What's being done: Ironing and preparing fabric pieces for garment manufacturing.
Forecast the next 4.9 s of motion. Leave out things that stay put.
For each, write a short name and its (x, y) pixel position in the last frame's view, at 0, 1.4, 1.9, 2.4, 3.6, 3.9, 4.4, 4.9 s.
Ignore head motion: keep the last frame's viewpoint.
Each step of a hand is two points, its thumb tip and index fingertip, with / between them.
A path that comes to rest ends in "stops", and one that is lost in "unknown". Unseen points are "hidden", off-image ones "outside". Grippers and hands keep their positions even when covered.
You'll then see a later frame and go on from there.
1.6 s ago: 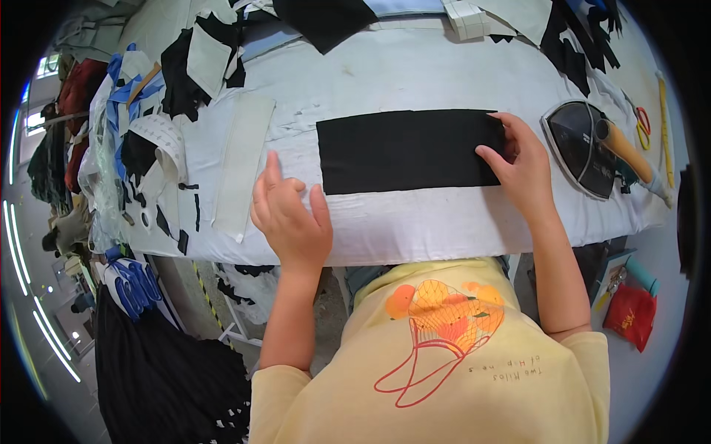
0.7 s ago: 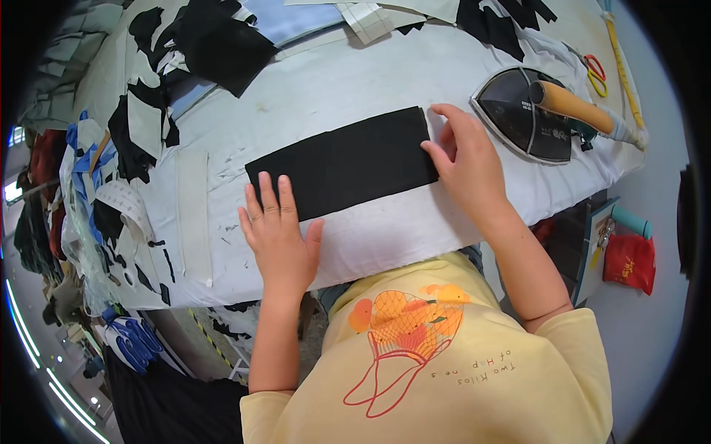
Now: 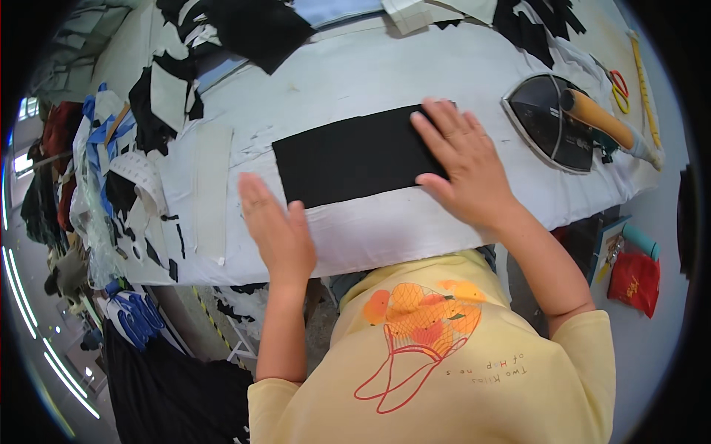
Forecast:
black rectangular fabric piece: (364, 155) (267, 162) stops
steam iron with wooden handle: (559, 122) (410, 151) (467, 141) (338, 164) (346, 126) (328, 192) (335, 181) (322, 157)
left hand: (297, 202)/(254, 175) (315, 226)/(309, 202) (314, 228)/(308, 205) (309, 237)/(292, 227) (297, 235)/(279, 224) (286, 244)/(269, 234) (287, 243)/(271, 231) (286, 240)/(273, 228)
right hand: (419, 179)/(417, 116) (422, 151)/(410, 141) (492, 146)/(480, 123) (336, 163)/(322, 150) (341, 113)/(333, 79) (331, 195)/(314, 187) (348, 180)/(330, 171) (313, 143)/(300, 136)

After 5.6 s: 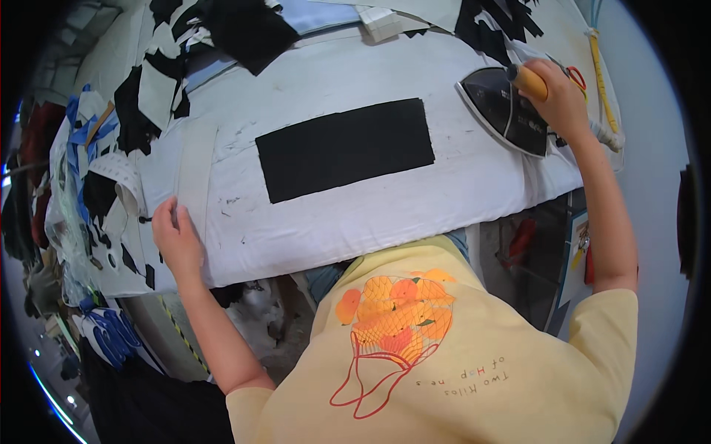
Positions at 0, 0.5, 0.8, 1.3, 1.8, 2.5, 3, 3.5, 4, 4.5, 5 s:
black rectangular fabric piece: (347, 149) (359, 146) (355, 149) (360, 164) (373, 211) (349, 153) stops
white rectangular template strip: (194, 178) (194, 178) (194, 178) (194, 178) (194, 178) (194, 178) (196, 182) (197, 181) (367, 219) (349, 157) (349, 157)
left hand: (177, 208)/(169, 199) (206, 169)/(200, 165) (276, 148)/(272, 138) (320, 161)/(321, 149) (302, 226)/(311, 215) (275, 172)/(255, 154) (180, 204)/(168, 194) (184, 201)/(173, 201) (307, 251)/(308, 208) (271, 175)/(250, 158) (272, 172)/(245, 163)
right hand: (523, 84)/(527, 69) (417, 114)/(421, 106) (405, 104)/(412, 100) (420, 184)/(407, 174) (457, 221)/(448, 220) (419, 122)/(415, 97) (447, 160)/(442, 131) (441, 171)/(442, 139) (425, 179)/(425, 179) (417, 139)/(442, 152) (427, 138)/(439, 143)

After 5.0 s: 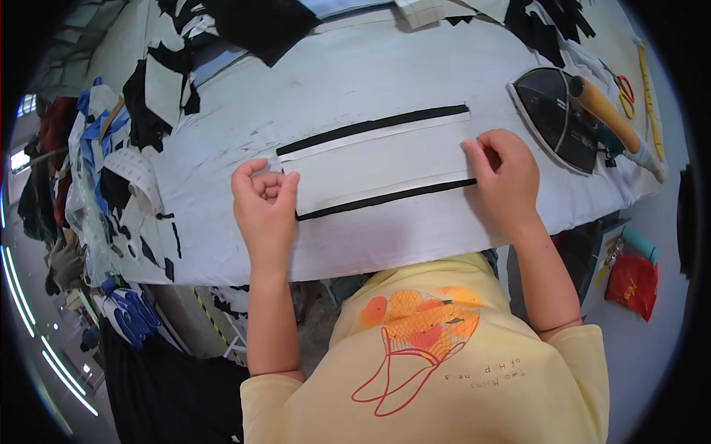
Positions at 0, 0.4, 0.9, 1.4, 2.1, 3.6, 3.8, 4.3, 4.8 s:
left hand: (293, 174)/(262, 162) (288, 175)/(258, 165) (292, 176)/(262, 165) (286, 174)/(259, 166) (286, 175)/(259, 169) (336, 191)/(299, 153) (323, 192)/(285, 156) (413, 204)/(416, 187) (415, 192)/(409, 187)
right hand: (468, 145)/(480, 151) (463, 146)/(481, 153) (462, 144)/(480, 151) (463, 144)/(480, 153) (462, 143)/(480, 156) (437, 165)/(435, 114) (474, 165)/(472, 120) (461, 190)/(458, 181) (450, 190)/(464, 178)

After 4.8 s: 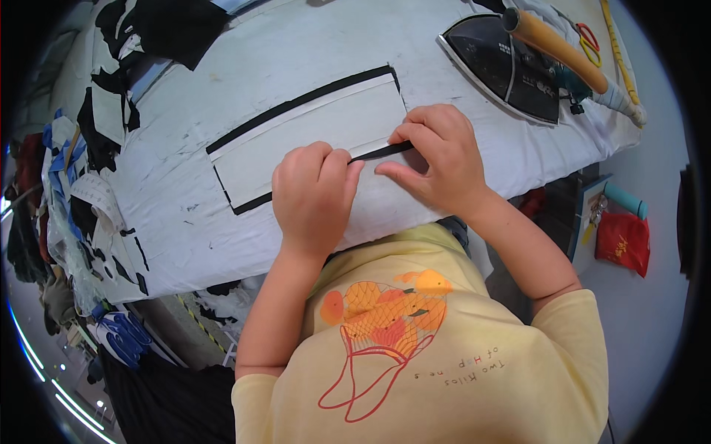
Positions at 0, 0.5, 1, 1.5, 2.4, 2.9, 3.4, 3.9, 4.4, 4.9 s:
black rectangular fabric piece: (309, 133) (310, 132) (311, 133) (309, 131) (308, 134) (312, 134) (305, 138) (304, 138) (300, 140) (296, 141)
steam iron with wooden handle: (511, 67) (511, 67) (511, 67) (511, 67) (511, 67) (511, 67) (475, 132) (445, 146) (396, 164) (387, 167)
left hand: (354, 167)/(345, 163) (346, 162)/(335, 163) (350, 175)/(375, 150) (347, 175)/(371, 147) (349, 176)/(371, 147) (354, 169)/(388, 142) (351, 172)/(382, 142) (328, 174)/(312, 169) (317, 165)/(302, 162) (294, 182)/(284, 181)
right hand: (390, 159)/(403, 144) (398, 144)/(411, 138) (400, 139)/(411, 136) (395, 154)/(396, 142) (409, 184)/(402, 141) (487, 93)/(501, 42) (514, 136)/(513, 117) (476, 156)/(481, 131) (426, 187)/(420, 152) (402, 202)/(411, 157)

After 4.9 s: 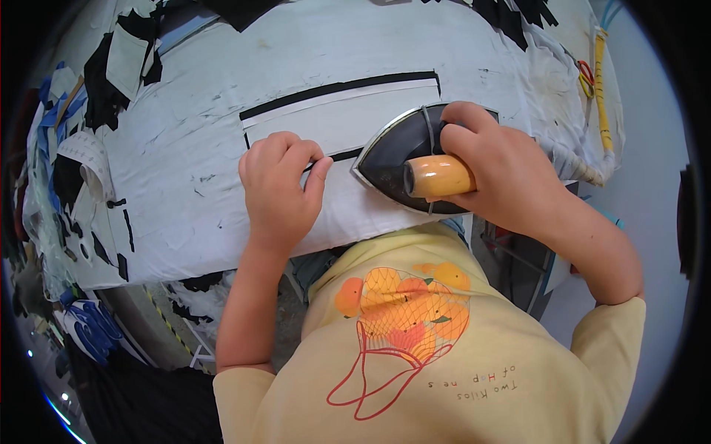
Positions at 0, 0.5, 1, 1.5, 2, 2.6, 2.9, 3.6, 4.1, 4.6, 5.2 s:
black rectangular fabric piece: (342, 122) (338, 120) (333, 121) (330, 123) (337, 111) (337, 111) (337, 111) (337, 111) (358, 113) (357, 113) (352, 115)
steam iron with wooden handle: (429, 159) (398, 163) (361, 171) (358, 171) (304, 176) (486, 142) (537, 115) stops
left hand: (325, 165)/(317, 161) (295, 179)/(283, 170) (280, 174)/(268, 168) (271, 183)/(260, 179) (199, 185)/(186, 176) (188, 186)/(182, 169) (304, 151)/(291, 103) (360, 138)/(355, 93) (390, 80)/(381, 71) (394, 82)/(393, 70) (364, 96)/(348, 83)
right hand: (440, 191)/(454, 151) (425, 183)/(425, 156) (391, 192)/(380, 159) (382, 177)/(383, 162) (306, 186)/(297, 167) (514, 142)/(517, 124) (558, 101)/(564, 84) (401, 141)/(404, 86) (421, 139)/(430, 90) (421, 134)/(433, 92) (420, 133)/(432, 93)

